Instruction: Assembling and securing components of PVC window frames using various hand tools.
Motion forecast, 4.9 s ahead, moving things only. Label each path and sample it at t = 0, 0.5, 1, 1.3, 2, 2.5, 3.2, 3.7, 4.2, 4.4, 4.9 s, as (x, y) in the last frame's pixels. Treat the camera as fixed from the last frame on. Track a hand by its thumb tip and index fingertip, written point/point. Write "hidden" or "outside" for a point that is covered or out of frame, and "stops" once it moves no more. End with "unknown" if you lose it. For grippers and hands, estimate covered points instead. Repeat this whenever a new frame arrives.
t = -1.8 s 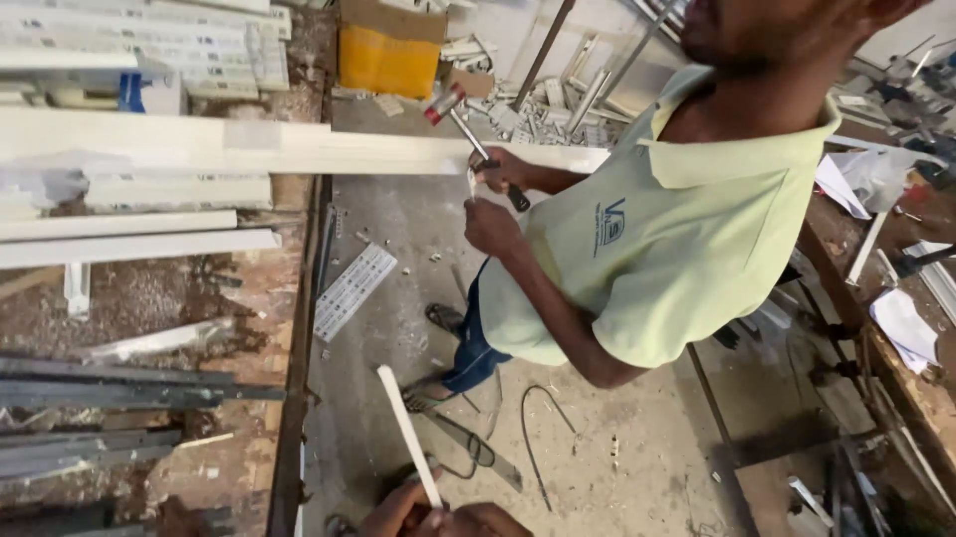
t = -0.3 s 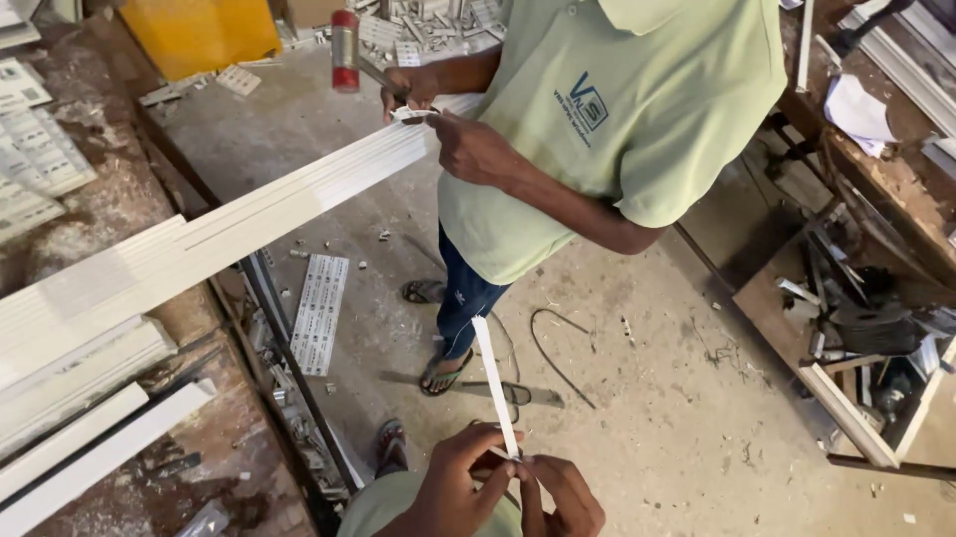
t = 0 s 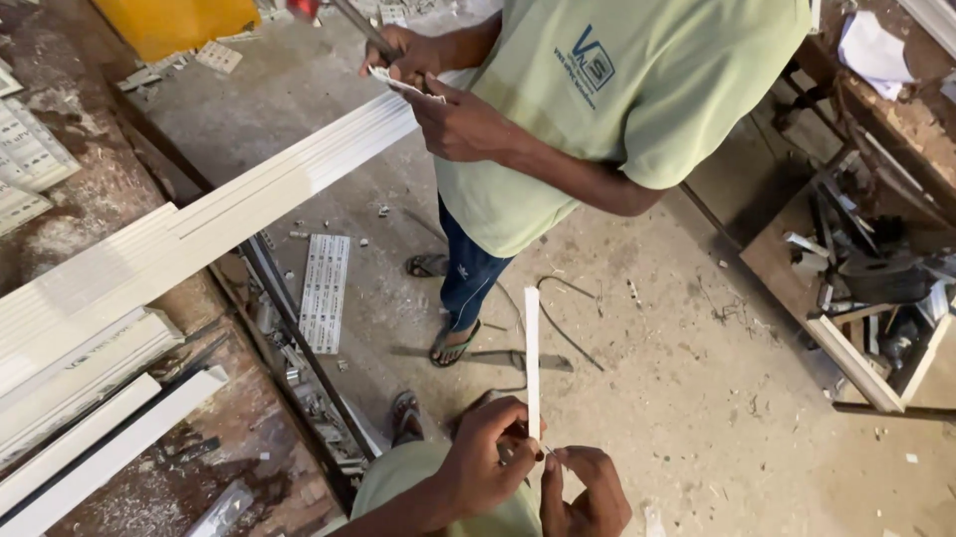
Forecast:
thin white plastic strip: (533, 365) (528, 394) (545, 388) (563, 387) (624, 439) (653, 471) (670, 516) outside outside stops
left hand: (537, 442)/(539, 429) (527, 461)/(536, 443) (525, 460)/(536, 448) (525, 462)/(535, 451) (550, 481)/(568, 462) (551, 490)/(575, 474) (578, 531)/(608, 518) outside outside outside outside
right hand: (552, 452)/(560, 450) (536, 460)/(546, 458) (536, 460)/(544, 457) (545, 465)/(554, 463) (568, 483)/(575, 484) (571, 492)/(581, 492) (596, 521)/(608, 511) outside outside outside outside

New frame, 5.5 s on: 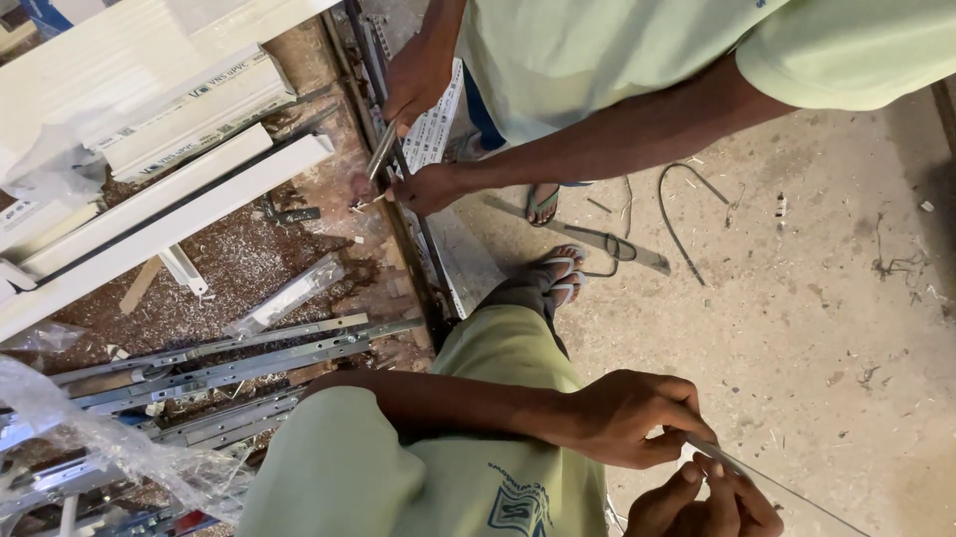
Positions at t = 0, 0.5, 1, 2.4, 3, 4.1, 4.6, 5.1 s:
thin white plastic strip: (780, 488) (781, 488) (804, 484) (815, 491) (792, 499) (728, 427) (703, 428) (658, 393)
left hand: (673, 449)/(710, 447) (675, 449)/(708, 446) (677, 442)/(710, 438) (681, 443)/(703, 437) (682, 428)/(706, 428) (684, 405)/(689, 403) (690, 422)/(685, 413) (690, 377)/(679, 381)
right hand: (704, 462)/(721, 459) (698, 459)/(715, 457) (693, 457)/(714, 454) (684, 452)/(698, 445) (693, 441)/(702, 436) unknown

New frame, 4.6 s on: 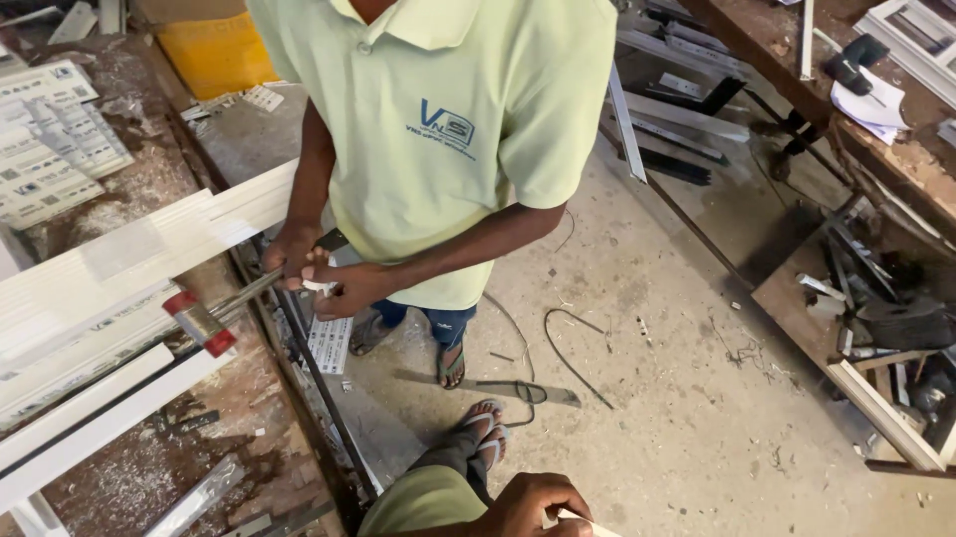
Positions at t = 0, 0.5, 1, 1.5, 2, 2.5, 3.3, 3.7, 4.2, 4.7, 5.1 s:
thin white plastic strip: (595, 527) (562, 512) (554, 498) (542, 375) (533, 285) (681, 210) (845, 138) (885, 48) (861, 15) (820, 5) (778, 31)
left hand: (581, 523)/(579, 519) (570, 480)/(565, 488) (559, 483)/(557, 458) unknown

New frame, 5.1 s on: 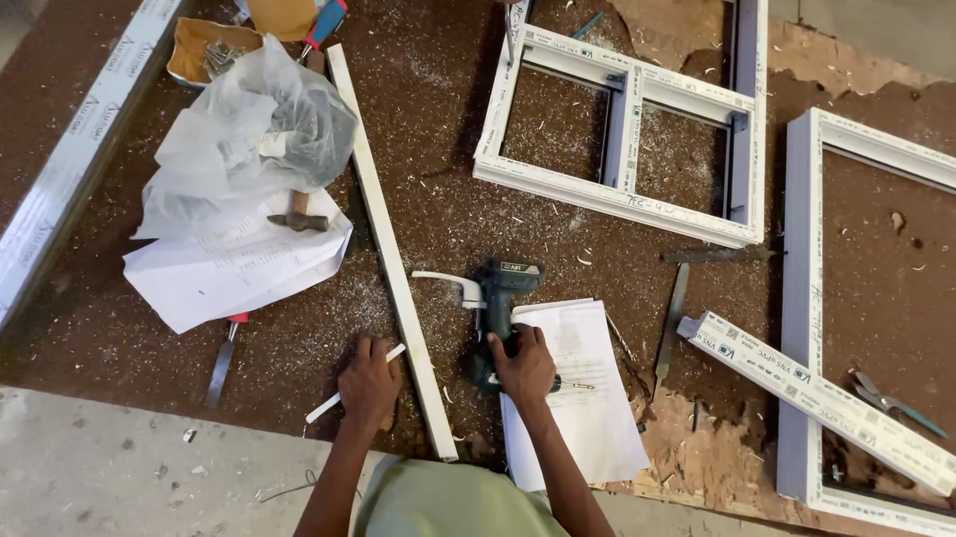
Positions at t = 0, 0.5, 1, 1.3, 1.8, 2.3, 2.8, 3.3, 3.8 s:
dark teal cordless drill: (500, 318) (500, 318) (500, 318) (500, 318) (500, 318) (500, 318) (500, 318) (501, 319) (568, 398)
left hand: (392, 358)/(383, 344) (389, 355)/(382, 347) (395, 354)/(388, 345) (381, 353)/(384, 343) (379, 348)/(383, 334) (378, 348)/(384, 334) (378, 348)/(383, 333) (379, 343)/(384, 331) (404, 364)/(420, 366)
right hand: (491, 336)/(516, 327) (494, 332)/(516, 328) (500, 334)/(518, 328) (502, 335)/(519, 329) (504, 335)/(520, 329) (505, 336)/(520, 330) (505, 337)/(521, 330) (485, 342)/(517, 340) (542, 440)/(545, 404)

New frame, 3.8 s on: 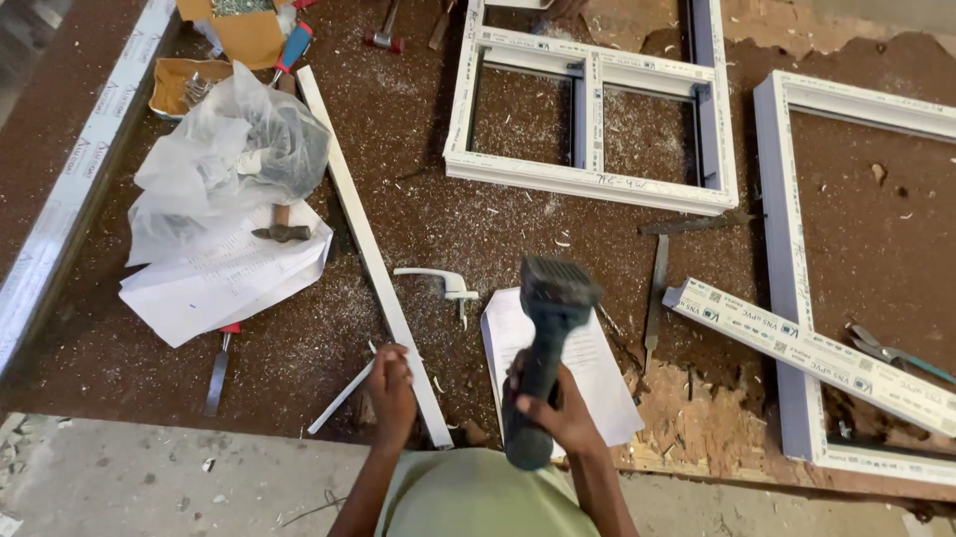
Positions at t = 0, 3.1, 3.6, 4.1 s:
dark teal cordless drill: (544, 362) hidden (488, 420) (498, 441)

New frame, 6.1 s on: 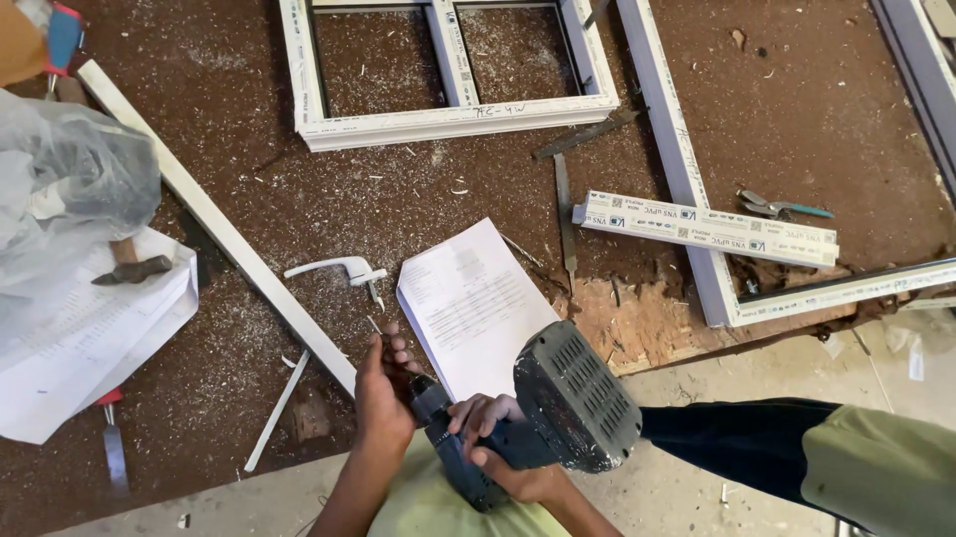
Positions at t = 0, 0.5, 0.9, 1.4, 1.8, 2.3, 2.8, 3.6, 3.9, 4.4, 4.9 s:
dark teal cordless drill: (523, 430) (523, 427) (520, 426) (515, 434) (515, 436) (514, 448) (511, 458) (493, 390) (484, 351) (424, 358) (435, 312)
left hand: (373, 337)/(391, 330) (374, 338)/(390, 329) (372, 337)/(390, 331) (368, 337)/(387, 334) (367, 338)/(386, 338) (366, 343)/(382, 342) (370, 355)/(389, 352) (369, 329)/(383, 328) (375, 319)/(389, 316) (329, 280)/(342, 275) (333, 280)/(335, 272)
right hand: (470, 454)/(486, 433) (466, 453)/(482, 431) (464, 453)/(481, 431) (460, 459)/(478, 437) (461, 460)/(479, 438) (461, 475)/(479, 451) (454, 481)/(470, 456) (429, 405)/(438, 382) (419, 361)/(428, 339) (393, 355)/(392, 328) (413, 328)/(407, 304)

